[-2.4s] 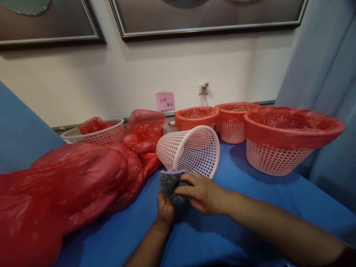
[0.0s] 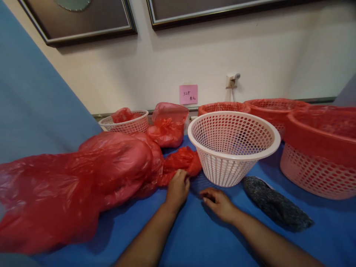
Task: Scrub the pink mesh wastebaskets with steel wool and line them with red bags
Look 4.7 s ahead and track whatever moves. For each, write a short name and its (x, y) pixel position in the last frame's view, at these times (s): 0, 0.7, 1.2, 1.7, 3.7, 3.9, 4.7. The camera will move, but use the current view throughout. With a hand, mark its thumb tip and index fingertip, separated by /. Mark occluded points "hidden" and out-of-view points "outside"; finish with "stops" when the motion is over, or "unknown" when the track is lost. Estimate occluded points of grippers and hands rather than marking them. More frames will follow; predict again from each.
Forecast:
crumpled red plastic bag: (180, 164) (190, 185) (189, 202) (197, 217) (196, 236) stops
large puffy red plastic bag: (78, 187) (78, 187) (78, 187) (78, 187) (74, 174) (81, 186) (72, 186)
left hand: (187, 178)/(191, 178) (185, 188)/(184, 176) (160, 158)/(162, 157) (182, 170)/(178, 159) (65, 128)/(70, 130) (96, 160)/(102, 156) (104, 175)/(94, 157)
right hand: (203, 200)/(197, 196) (205, 187)/(202, 185) (212, 184)/(205, 183) (216, 185)/(207, 185) (210, 206)/(207, 226) (209, 205)/(203, 222) (211, 200)/(201, 210)

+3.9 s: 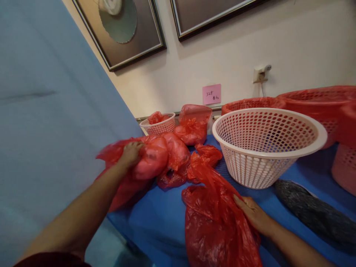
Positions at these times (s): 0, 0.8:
left hand: (140, 149)/(144, 146) (146, 161)/(140, 147)
right hand: (231, 195)/(226, 211) (234, 191)/(223, 200)

